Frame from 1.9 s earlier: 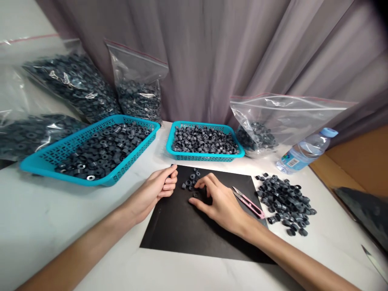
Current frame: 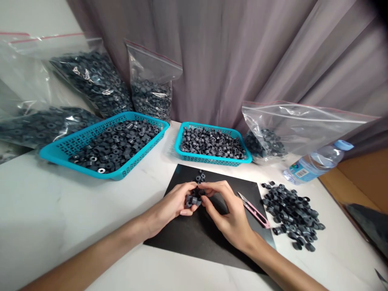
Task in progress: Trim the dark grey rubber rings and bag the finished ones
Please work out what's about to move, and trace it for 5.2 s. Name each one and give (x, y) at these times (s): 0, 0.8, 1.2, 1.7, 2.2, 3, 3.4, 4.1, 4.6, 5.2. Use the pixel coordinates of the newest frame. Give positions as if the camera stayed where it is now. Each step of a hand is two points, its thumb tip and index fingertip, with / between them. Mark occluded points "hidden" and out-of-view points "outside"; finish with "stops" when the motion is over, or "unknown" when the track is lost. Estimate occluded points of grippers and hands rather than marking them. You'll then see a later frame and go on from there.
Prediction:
handful of dark grey rubber rings: (193, 200) (175, 174) (178, 179) (179, 183) (188, 193) (190, 197) (191, 200) (191, 202) stops
left hand: (199, 184)/(203, 195) (184, 160)/(182, 174) (187, 169)/(183, 180) (186, 172)/(186, 187) (196, 181)/(197, 193) (199, 186)/(198, 198) (200, 186)/(199, 196) (200, 188)/(204, 196) (200, 186)/(203, 197) (200, 188)/(205, 199)
right hand: (207, 199)/(201, 186) (200, 206)/(185, 195) (196, 206)/(184, 190) (199, 207)/(186, 192) (211, 196)/(202, 192) (207, 200)/(200, 195) (208, 201)/(199, 196) (206, 199)/(202, 190) (207, 197)/(199, 194) (205, 197)/(201, 191)

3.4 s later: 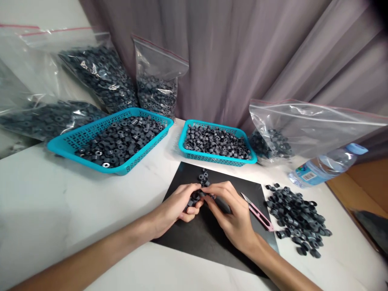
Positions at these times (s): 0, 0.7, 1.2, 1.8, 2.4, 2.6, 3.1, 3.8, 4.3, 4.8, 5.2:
left hand: (203, 184)/(202, 194) (204, 186)/(207, 195) (203, 184)/(206, 196) (203, 186)/(208, 198) (201, 187)/(208, 198) (203, 186)/(210, 197) (202, 185)/(207, 196) (202, 176)/(207, 191) (204, 180)/(210, 194) (205, 181)/(210, 196) (207, 183)/(209, 194)
right hand: (211, 200)/(203, 194) (209, 198)/(205, 188) (210, 196)/(202, 192) (208, 196)/(204, 189) (208, 199)/(198, 191) (209, 195)/(203, 191) (213, 196)/(207, 196) (210, 197)/(203, 190) (212, 192)/(209, 182) (211, 193)/(203, 186) (212, 195)/(213, 185)

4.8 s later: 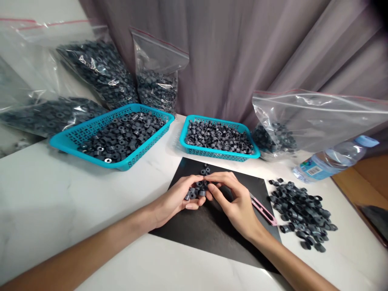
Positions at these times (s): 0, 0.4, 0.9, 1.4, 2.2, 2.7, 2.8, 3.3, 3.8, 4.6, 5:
left hand: (206, 175)/(211, 190) (208, 177)/(210, 187) (206, 177)/(206, 185) (206, 177)/(205, 187) (210, 184)/(214, 191) (207, 179)/(212, 190) (209, 179)/(211, 190) (212, 180)/(212, 191) (207, 177)/(206, 186) (205, 173)/(209, 185) (206, 174)/(207, 183)
right hand: (212, 186)/(204, 180) (213, 188)/(214, 179) (207, 195)/(204, 192) (209, 192)/(207, 190) (217, 187)/(218, 190) (213, 188)/(214, 191) (212, 189)/(212, 191) (222, 180)/(217, 185) (212, 184)/(208, 184) (217, 181)/(212, 183) (216, 185)/(210, 186)

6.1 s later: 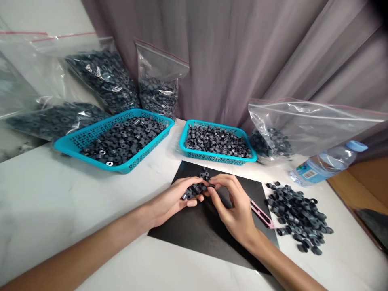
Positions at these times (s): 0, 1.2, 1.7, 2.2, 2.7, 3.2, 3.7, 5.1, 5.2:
handful of dark grey rubber rings: (194, 191) (197, 194) (195, 194) (196, 195) (196, 195) (194, 192) (184, 177) (196, 195) (195, 195)
dark grey rubber ring: hidden hidden (208, 178) (208, 178) (208, 178) (207, 182) (202, 183) (201, 193) hidden
left hand: (203, 179)/(208, 186) (204, 178)/(214, 195) (206, 178)/(212, 193) (206, 176)/(210, 189) (206, 178)/(212, 194) (204, 180)/(210, 190) (194, 167)/(198, 173) (204, 180)/(205, 185) (203, 181)/(205, 185)
right hand: (214, 190)/(211, 185) (215, 184)/(210, 178) (212, 186)/(209, 186) (211, 192)/(208, 192) (217, 182)/(211, 176) (213, 184)/(209, 184) (208, 187)/(202, 183) (206, 199)/(201, 195) (206, 199)/(200, 195)

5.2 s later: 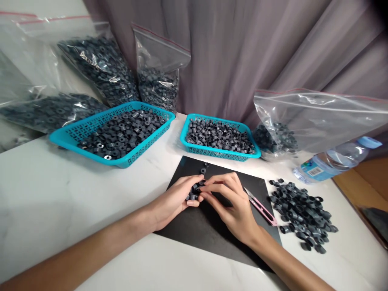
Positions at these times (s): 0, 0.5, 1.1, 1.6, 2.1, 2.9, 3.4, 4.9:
right hand: (207, 195)/(200, 191) (216, 181)/(204, 168) (216, 179)/(214, 178) (209, 193)/(199, 183) (209, 195)/(201, 185) (208, 194)/(204, 180) (214, 177)/(204, 162) (208, 193)/(202, 185)

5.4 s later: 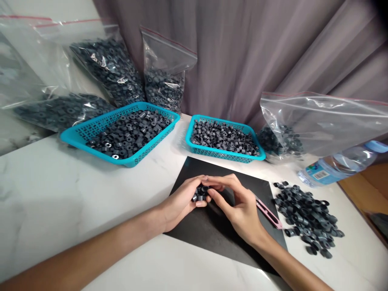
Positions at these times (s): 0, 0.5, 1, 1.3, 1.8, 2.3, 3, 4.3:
left hand: (208, 179)/(217, 184) (210, 176)/(213, 186) (210, 169)/(212, 187) (213, 172)/(211, 194) (213, 170)/(207, 193) (205, 173)/(212, 185) (208, 177)/(217, 181) (203, 176)/(210, 180)
right hand: (213, 191)/(207, 180) (228, 182)/(220, 178) (209, 197)/(204, 190) (205, 203)/(204, 190) (202, 203)/(210, 182) (196, 209)/(208, 180) (197, 203)/(205, 177) (199, 207)/(205, 180)

